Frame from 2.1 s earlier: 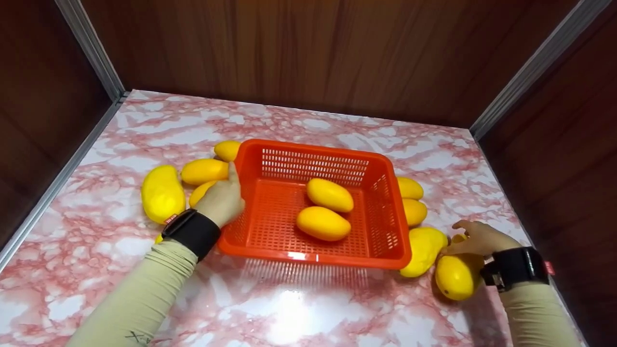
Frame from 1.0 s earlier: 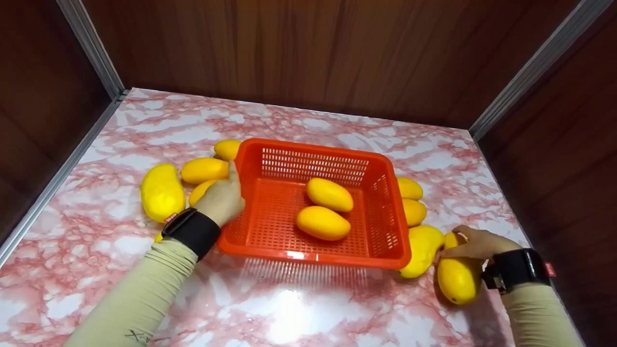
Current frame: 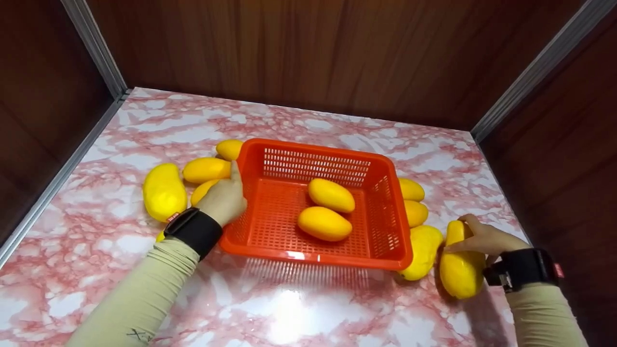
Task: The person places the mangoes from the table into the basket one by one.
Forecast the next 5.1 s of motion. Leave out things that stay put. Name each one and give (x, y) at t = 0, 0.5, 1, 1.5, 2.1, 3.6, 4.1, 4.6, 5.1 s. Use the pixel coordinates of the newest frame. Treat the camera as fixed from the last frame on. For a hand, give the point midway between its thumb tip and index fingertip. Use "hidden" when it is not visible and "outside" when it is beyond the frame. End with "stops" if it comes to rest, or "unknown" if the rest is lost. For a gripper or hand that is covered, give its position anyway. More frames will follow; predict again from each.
large yellow mango: (461, 260) (461, 237) (460, 215) (455, 199) (437, 189) (378, 202) (371, 204) (365, 208) (365, 208)
right hand: (456, 232) (460, 209) (469, 186) (470, 172) (449, 163) (381, 179) (373, 183) stops

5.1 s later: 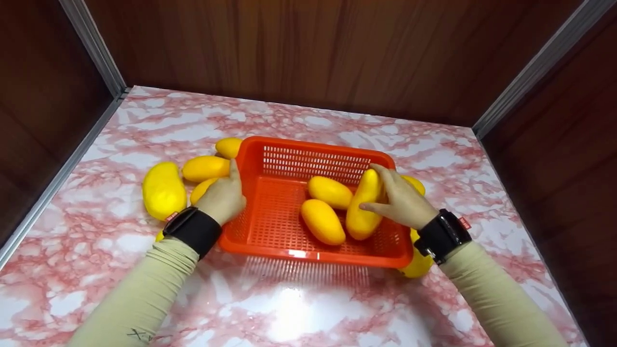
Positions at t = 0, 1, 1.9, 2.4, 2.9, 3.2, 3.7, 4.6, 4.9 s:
large yellow mango: (365, 205) (360, 222) stops
right hand: (370, 180) (369, 184) (397, 185) (412, 201) (413, 222) (412, 236) (413, 251) stops

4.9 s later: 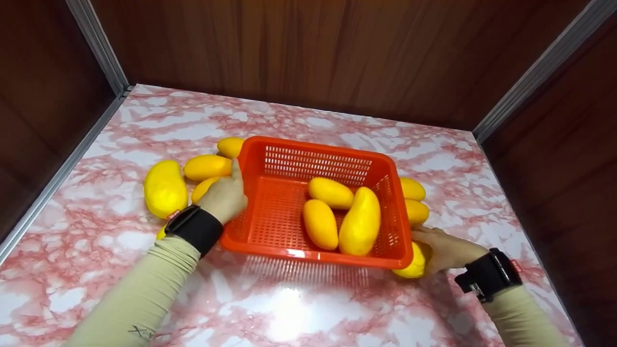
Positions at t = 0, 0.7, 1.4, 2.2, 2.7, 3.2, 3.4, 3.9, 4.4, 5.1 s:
large wrinkled yellow mango: (414, 256) (418, 249) (424, 242) (432, 230) (434, 209) (440, 195) (440, 188) (432, 178) (417, 168) (379, 162)
right hand: (414, 254) (418, 248) (426, 244) (437, 231) (439, 208) (442, 188) (441, 181) (435, 168) (421, 158) (384, 154)

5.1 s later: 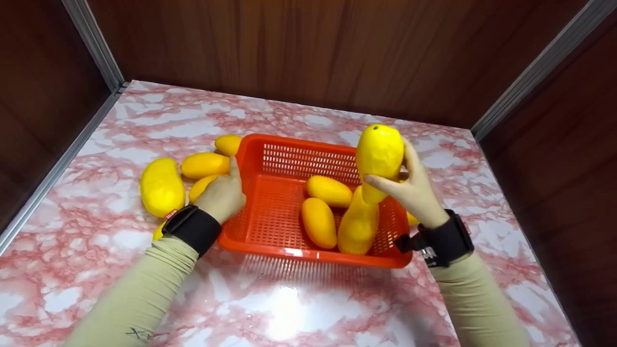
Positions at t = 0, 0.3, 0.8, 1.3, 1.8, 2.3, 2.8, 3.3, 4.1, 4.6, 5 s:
large wrinkled yellow mango: (379, 161) (369, 160) (353, 172) (354, 163) (346, 162) (342, 167) stops
right hand: (383, 152) (371, 155) (357, 164) (358, 158) (354, 159) (351, 164) (350, 166) (351, 168) stops

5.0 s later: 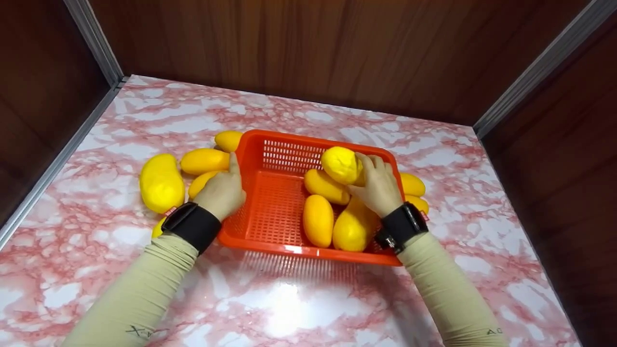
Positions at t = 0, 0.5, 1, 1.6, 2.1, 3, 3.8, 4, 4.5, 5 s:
right hand: (356, 166) (357, 166) (374, 153) (406, 150) (414, 172) (407, 197) (404, 200) stops

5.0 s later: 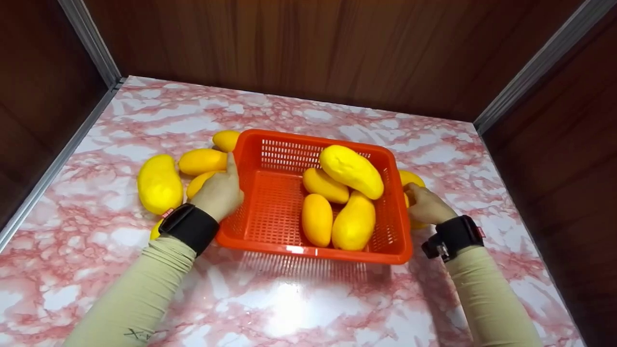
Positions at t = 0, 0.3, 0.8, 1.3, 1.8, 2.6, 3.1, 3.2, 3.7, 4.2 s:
small orange-yellow mango: (413, 206) (414, 204) (416, 195) (417, 183) (417, 172) (417, 163) (409, 162) (408, 161) (390, 166) (374, 171)
right hand: (404, 199) (408, 195) (415, 186) (421, 174) (421, 164) (418, 151) (412, 147) (412, 147) (395, 150) (378, 156)

